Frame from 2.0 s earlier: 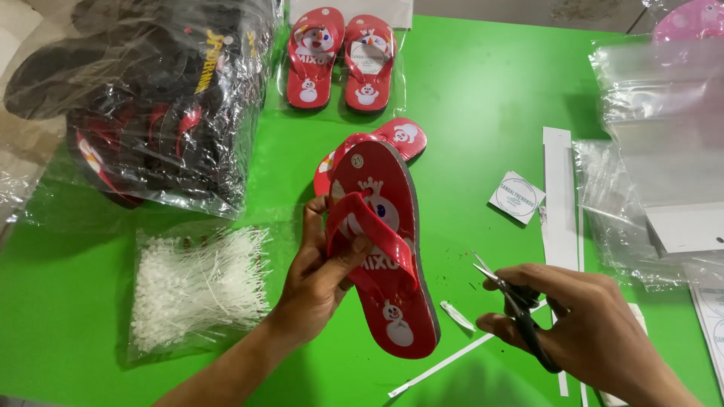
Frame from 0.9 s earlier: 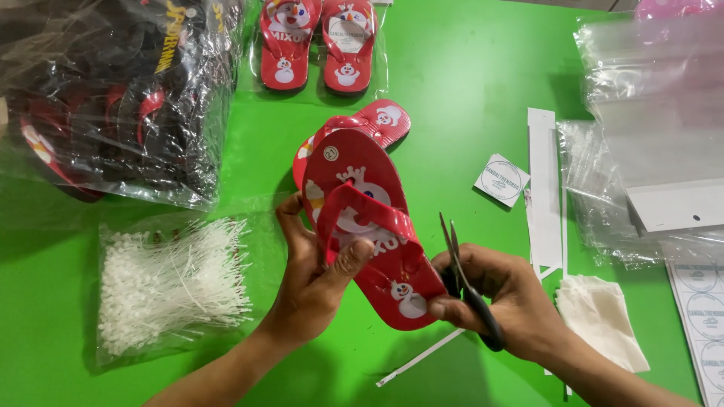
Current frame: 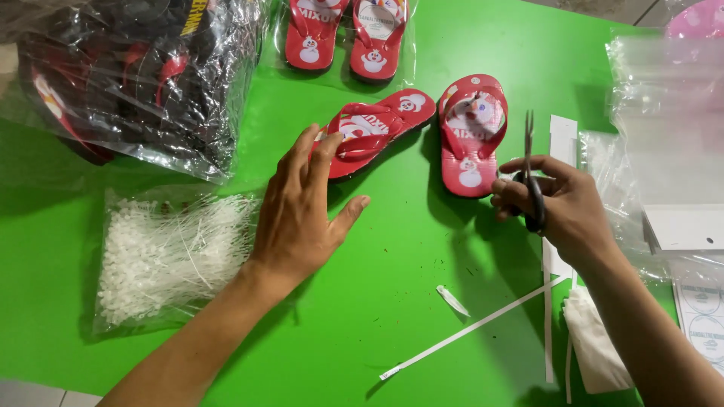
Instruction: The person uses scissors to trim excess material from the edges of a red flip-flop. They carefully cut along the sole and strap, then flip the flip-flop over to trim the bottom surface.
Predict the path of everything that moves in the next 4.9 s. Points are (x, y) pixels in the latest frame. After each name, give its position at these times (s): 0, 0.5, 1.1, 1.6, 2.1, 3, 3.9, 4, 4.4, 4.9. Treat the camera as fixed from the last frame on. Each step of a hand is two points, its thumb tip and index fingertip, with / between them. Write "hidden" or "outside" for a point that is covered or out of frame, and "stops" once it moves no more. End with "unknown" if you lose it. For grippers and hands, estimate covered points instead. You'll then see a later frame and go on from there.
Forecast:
red snowman flip-flop: (374, 132) (374, 127) (462, 219) (457, 237) (461, 238) (462, 240) (469, 252) (466, 265) (453, 247) (451, 229)
black-handled scissors: (529, 179) (537, 212) (575, 231) (557, 261) (556, 260) (569, 270) (569, 299) (561, 311) (563, 292) (519, 310)
left hand: (366, 196)/(337, 135) (346, 167)/(333, 146) (399, 235)/(392, 205) (413, 247)/(392, 234) (417, 253)/(401, 228) (418, 274)/(403, 226) (436, 316)/(429, 196) (445, 320)/(428, 207) (447, 309)/(423, 223) (446, 302)/(412, 210)
right hand: (498, 188)/(498, 172) (505, 226)/(504, 199) (531, 245)/(536, 217) (512, 269)/(522, 244) (514, 262)/(529, 236) (522, 264)/(554, 250) (550, 276)/(547, 282) (543, 283)/(545, 294) (509, 278)/(548, 258) (529, 339)/(480, 332)

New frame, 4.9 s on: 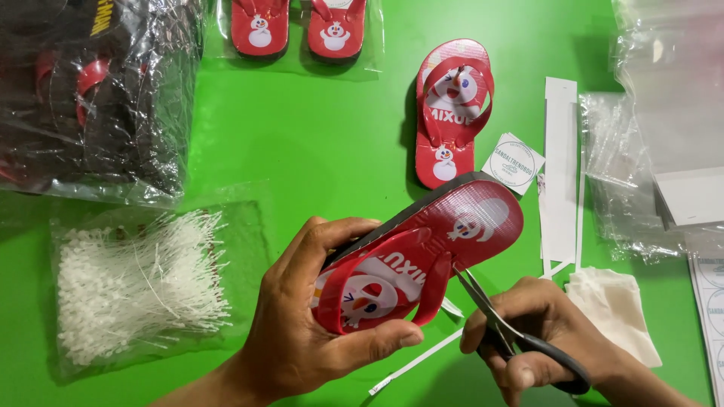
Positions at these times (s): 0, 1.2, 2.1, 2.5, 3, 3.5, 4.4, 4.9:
red snowman flip-flop: (415, 254) (420, 267) (409, 257) (406, 257) (410, 265) (428, 285) (434, 279) (447, 231)
black-handled scissors: (506, 331) (518, 351) (508, 335) (500, 332) (541, 286) (545, 274) (563, 245) (574, 220)
left hand: (417, 336)/(373, 228) (416, 349)/(379, 235) (412, 332)/(369, 225) (410, 332)/(369, 227) (413, 339)/(379, 228) (423, 356)/(408, 246) (367, 283)/(396, 237) (373, 287)/(374, 229)
right hand: (516, 376)/(465, 353) outside/(482, 377) (472, 365)/(474, 328) (467, 360)/(469, 319) (498, 301)/(502, 270) (502, 293)/(494, 266) (522, 264)/(524, 260) (530, 240)/(529, 254)

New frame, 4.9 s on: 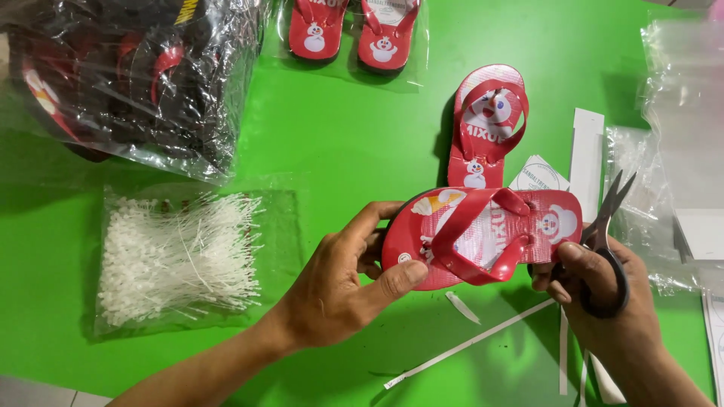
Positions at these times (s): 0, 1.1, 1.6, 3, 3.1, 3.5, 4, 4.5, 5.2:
red snowman flip-flop: (481, 235) (480, 249) (385, 224) (384, 226) (386, 225) (393, 230) (415, 217) (398, 205) (403, 222)
black-handled scissors: (600, 240) (601, 250) (567, 298) (531, 309) (532, 309) (530, 308) (487, 284) (498, 284) (531, 266)
left hand: (422, 271)/(419, 224) (448, 280)/(466, 275) (436, 280)/(394, 254) (385, 260)/(371, 273) (387, 259)/(370, 273) (415, 256)/(386, 257) (446, 290)/(424, 268) (404, 268)/(398, 272) (431, 294)/(428, 285)
right hand: (555, 255)/(553, 268) (559, 257)/(555, 277) (522, 317)/(512, 270) (493, 324)/(494, 282) (493, 324)/(495, 283) (490, 323)/(491, 284) (447, 307)/(445, 269) (469, 286)/(466, 248) (505, 294)/(476, 243)

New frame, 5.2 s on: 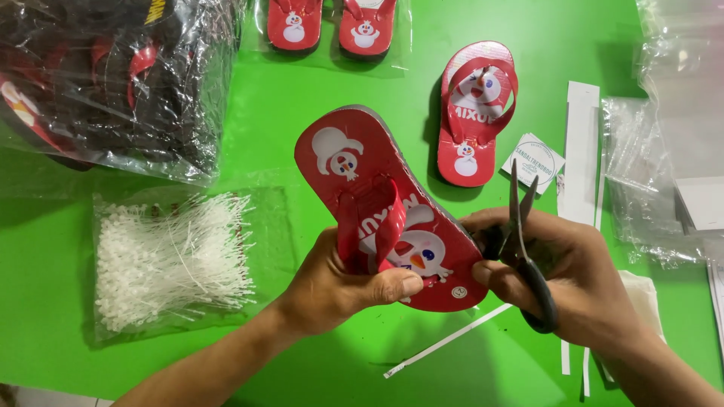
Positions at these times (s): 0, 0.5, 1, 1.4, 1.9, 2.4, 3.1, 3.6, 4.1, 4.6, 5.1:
red snowman flip-flop: (388, 213) (384, 211) (348, 189) (353, 185) (371, 193) (360, 188) (372, 193) (390, 213) (397, 221) (406, 238) (406, 250)
black-handled scissors: (519, 249) (512, 232) (528, 277) (465, 306) (471, 309) (472, 315) (479, 317) (474, 335) (467, 338) (465, 348) (459, 357)
left hand: (419, 284)/(417, 274) (424, 273)/(403, 285) (396, 242)/(354, 268) (395, 248)/(398, 238) (412, 262)/(411, 251) (394, 246)/(403, 213) (395, 260)/(410, 217) (401, 261)/(363, 282) (396, 268)/(388, 273) (405, 277)/(379, 281) (398, 282)/(385, 271)
right hand: (492, 279)/(464, 228) (474, 262)/(455, 221) (491, 311)/(484, 276) (468, 344)/(445, 337) (460, 333)/(450, 342) (451, 352)/(452, 332) (481, 354)/(463, 346) (457, 376)/(457, 362) (460, 374)/(458, 367) (445, 393)/(462, 381) (446, 398)/(450, 386)

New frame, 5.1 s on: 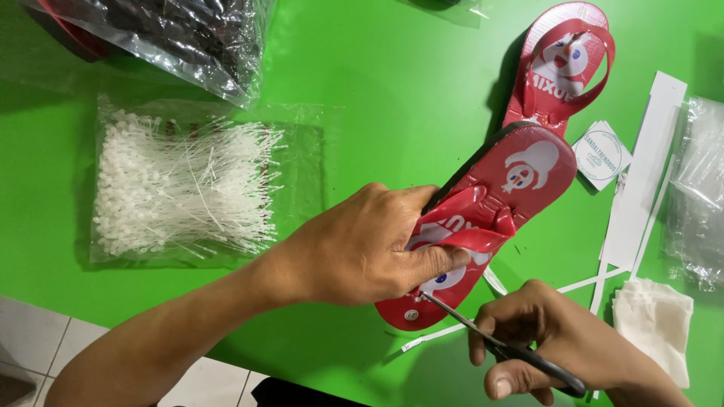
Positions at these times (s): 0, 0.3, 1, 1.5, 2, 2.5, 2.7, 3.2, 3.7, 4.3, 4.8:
red snowman flip-flop: (475, 224) (481, 224) (474, 215) (508, 224) (518, 235) (504, 256) (504, 268) (525, 223) (578, 120) (524, 95) (527, 140)
black-handled scissors: (498, 346) (491, 343) (494, 334) (504, 350) (502, 351) (497, 351) (498, 355) (505, 336) (578, 290) (589, 254) (539, 288)
left hand: (464, 258)/(440, 243) (467, 262)/(449, 248) (467, 249)/(434, 236) (483, 271)/(466, 243) (484, 287)/(456, 246) (476, 283)/(446, 257) (480, 291)/(453, 261) (494, 265)/(467, 226) (568, 146)/(564, 128) (560, 111)/(529, 105) (569, 154)/(514, 163)
right hand: (485, 387)/(477, 371) (494, 384)/(476, 372) (460, 358)/(478, 326) (493, 398)/(486, 376) (476, 390)/(482, 370) (468, 393)/(491, 383) (466, 395)/(487, 380) (470, 367)/(509, 358) (557, 330)/(548, 315) (544, 265)/(580, 225) (506, 273)/(534, 245)

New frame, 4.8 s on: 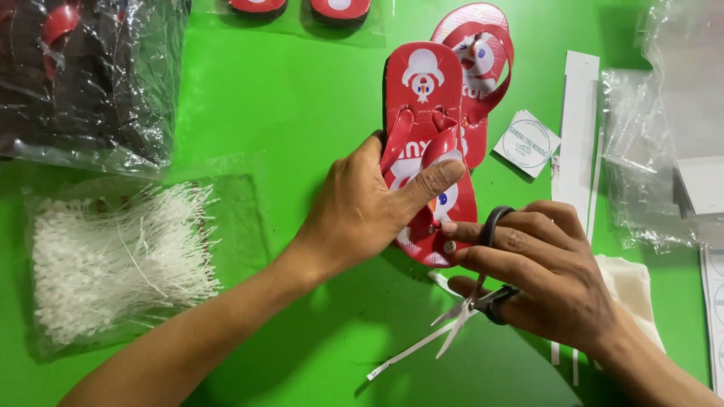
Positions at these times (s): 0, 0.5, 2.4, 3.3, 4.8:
red snowman flip-flop: (428, 156) (412, 140) (393, 198) (362, 204) (368, 199)
black-handled scissors: (475, 296) (479, 301) (586, 244) (521, 251) (523, 252)
left hand: (454, 169)/(422, 180) (437, 156)/(411, 157) (412, 246)/(409, 214) (392, 250)/(394, 216) (395, 244)/(395, 203)
right hand: (446, 285)/(460, 255) (440, 291)/(461, 271) (523, 241)/(559, 210) (482, 259)/(511, 225) (492, 257)/(527, 245)

